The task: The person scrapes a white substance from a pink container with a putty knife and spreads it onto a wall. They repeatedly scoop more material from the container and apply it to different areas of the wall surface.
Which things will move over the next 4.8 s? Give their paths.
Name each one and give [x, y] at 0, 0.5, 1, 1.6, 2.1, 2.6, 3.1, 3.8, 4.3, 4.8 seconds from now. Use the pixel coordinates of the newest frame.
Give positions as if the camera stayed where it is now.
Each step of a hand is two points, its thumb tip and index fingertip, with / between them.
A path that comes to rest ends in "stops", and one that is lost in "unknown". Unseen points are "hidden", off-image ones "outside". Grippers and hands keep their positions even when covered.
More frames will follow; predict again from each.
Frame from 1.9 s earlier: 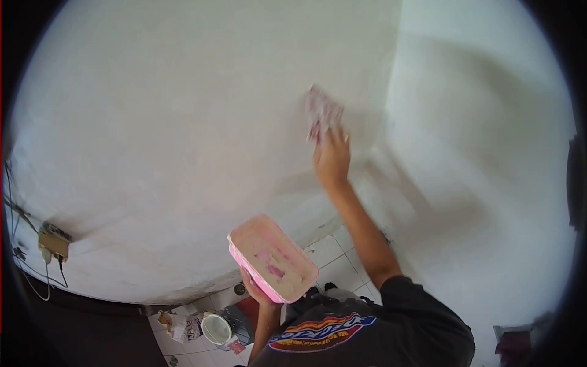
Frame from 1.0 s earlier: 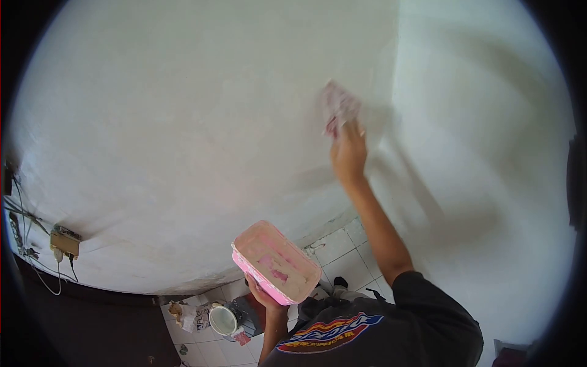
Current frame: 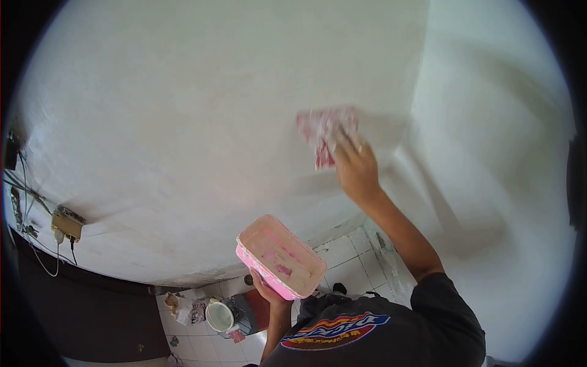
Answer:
pink plastic container: [280, 258] [279, 257] [279, 256] [276, 257] [275, 260] [274, 261] [292, 240] [338, 216] [355, 222] [343, 226]
red putty knife: [327, 130] [351, 152] [358, 159] [390, 139] [421, 117] [395, 92] [359, 185] [398, 189] [398, 188] [379, 212]
right hand: [345, 147]/[334, 128] [363, 166]/[360, 144] [371, 170]/[372, 150] [385, 157]/[388, 140] [411, 127]/[411, 123] [389, 107]/[395, 101] [373, 192]/[364, 186] [411, 196]/[407, 191] [408, 182]/[401, 178] [387, 201]/[380, 191]

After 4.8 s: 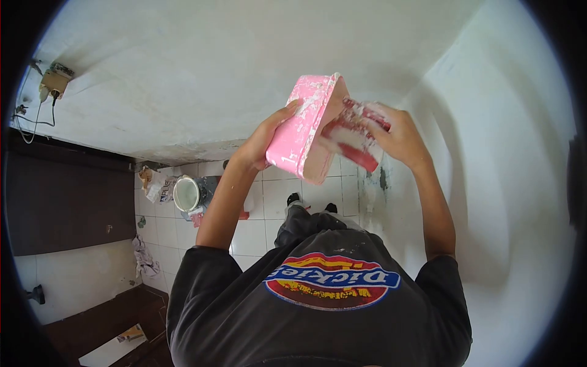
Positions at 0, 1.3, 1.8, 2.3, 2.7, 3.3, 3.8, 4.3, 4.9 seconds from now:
pink plastic container: [307, 127] [248, 140] [250, 139] [248, 143] [249, 140] [240, 144] [230, 143] [228, 140] [234, 141]
red putty knife: [356, 131] [356, 55] [392, 45] [416, 37] [357, 32] [379, 32] [338, 30] [396, 82] [390, 82]
left hand: [295, 102]/[305, 107] [221, 128]/[244, 126] [224, 125]/[244, 124] [220, 131]/[244, 128] [219, 133]/[243, 125] [214, 134]/[235, 129] [204, 136]/[225, 130] [206, 135]/[226, 126] [204, 134]/[234, 128]
right hand: [370, 122]/[368, 108] [351, 72]/[360, 59] [372, 52]/[381, 42] [396, 47]/[405, 40] [350, 55]/[354, 43] [354, 52]/[365, 33] [333, 55]/[334, 38] [403, 90]/[395, 85] [374, 95]/[384, 89]

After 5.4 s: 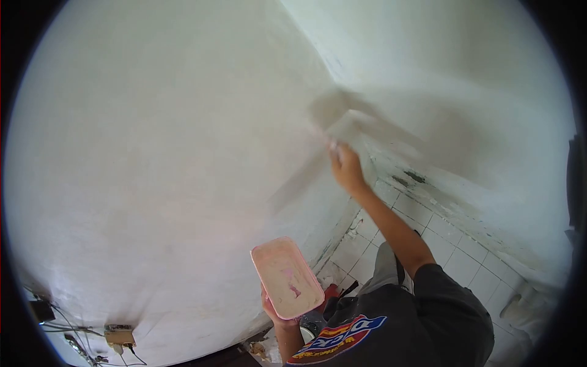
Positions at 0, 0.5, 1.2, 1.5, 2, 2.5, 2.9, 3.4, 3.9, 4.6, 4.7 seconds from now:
red putty knife: [323, 137] [308, 141] [298, 89] [295, 112] [299, 75] [284, 85] [277, 98] [260, 111] [236, 78] [190, 190] [189, 166]
left hand: [268, 291]/[271, 275] [276, 296]/[270, 279] [256, 293]/[265, 273] [252, 292]/[260, 267] [247, 293]/[258, 265] [254, 289]/[262, 267] [253, 283]/[261, 262] [258, 285]/[267, 264] [257, 292]/[262, 268] [257, 297]/[265, 274] [259, 295]/[265, 274]
right hand: [329, 149]/[326, 140] [318, 152]/[314, 142] [308, 114]/[304, 100] [310, 133]/[301, 115] [306, 104]/[304, 87] [294, 101]/[287, 84] [293, 109]/[290, 95] [280, 122]/[275, 107] [245, 101]/[238, 85] [219, 190]/[196, 179] [218, 169]/[192, 157]

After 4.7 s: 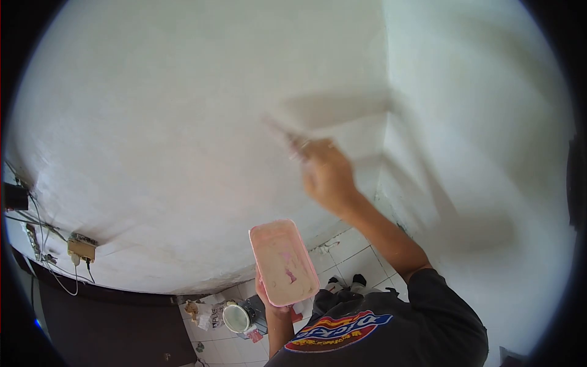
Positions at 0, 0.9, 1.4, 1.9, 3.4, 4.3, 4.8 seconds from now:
pink plastic container: [283, 263] [276, 270] [272, 286] [307, 269] [320, 245] [318, 261] [317, 263]
red putty knife: [286, 138] [315, 248] [275, 284] [326, 256] [362, 195] [346, 219] [348, 265]
left hand: [258, 269]/[271, 253] [248, 284]/[256, 263] [257, 302]/[260, 281] [285, 283]/[293, 262] [297, 248]/[309, 236] [298, 252]/[310, 247] [299, 254]/[313, 252]
right hand: [310, 157]/[297, 134] [321, 248]/[317, 240] [287, 290]/[287, 281] [330, 253]/[335, 247] [377, 193]/[375, 184] [347, 209]/[345, 201] [346, 252]/[345, 250]

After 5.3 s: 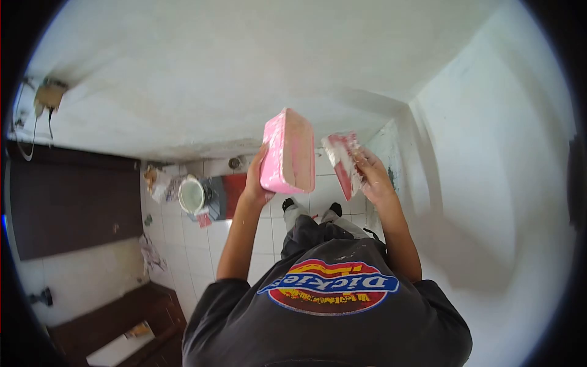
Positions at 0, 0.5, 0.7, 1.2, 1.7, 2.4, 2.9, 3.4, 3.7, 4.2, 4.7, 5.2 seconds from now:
pink plastic container: [288, 151] [273, 157] [275, 158] [265, 158] [263, 157] hidden hidden [258, 158] stops
red putty knife: [345, 161] [404, 117] [407, 115] [354, 97] [379, 90] [358, 88] [403, 92] [351, 107] [383, 111] [379, 114] [336, 102] [327, 101]
left hand: [266, 145]/[283, 143] [249, 148]/[266, 144] [253, 149]/[268, 146] [243, 145]/[260, 145] [242, 145]/[258, 145] unknown
right hand: [358, 152]/[351, 148] [406, 124]/[405, 120] [403, 119]/[405, 117] [351, 109]/[358, 104] [366, 104]/[376, 97] [347, 104]/[359, 95] [392, 103]/[397, 98] [350, 119]/[352, 113] [374, 116]/[378, 113] [366, 116]/[373, 110] [333, 117]/[343, 108] [327, 118]/[335, 110]

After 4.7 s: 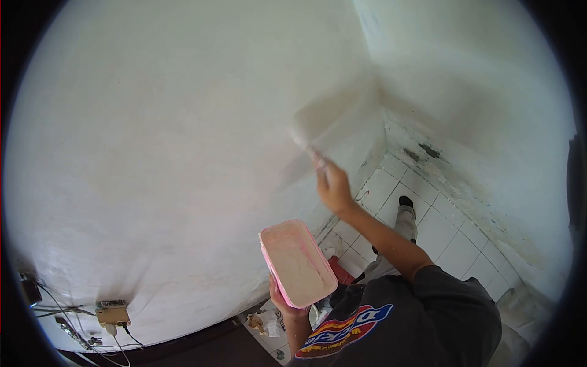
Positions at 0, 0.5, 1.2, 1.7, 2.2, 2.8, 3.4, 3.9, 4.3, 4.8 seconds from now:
pink plastic container: [297, 263] [295, 267] [291, 265] [288, 264] [286, 264] [285, 265] [297, 262] [288, 275] stops
red putty knife: [307, 149] [300, 157] [340, 133] [323, 140] [324, 131] [372, 94] [345, 74] [295, 123] [268, 163] [250, 157]
left hand: [278, 278]/[282, 261] [272, 284]/[280, 264] [269, 282]/[279, 262] [266, 283]/[274, 262] [262, 280]/[272, 261] [264, 282]/[272, 263] [271, 282]/[281, 261] [269, 293]/[275, 276] [268, 290]/[277, 272] [268, 288]/[278, 269]
right hand: [320, 163]/[317, 146] [317, 169]/[315, 155] [347, 145]/[345, 136] [334, 150]/[333, 138] [335, 147]/[334, 135] [377, 98]/[373, 101] [347, 89]/[345, 85] [302, 146]/[299, 129] [287, 175]/[278, 158] [272, 174]/[263, 158]

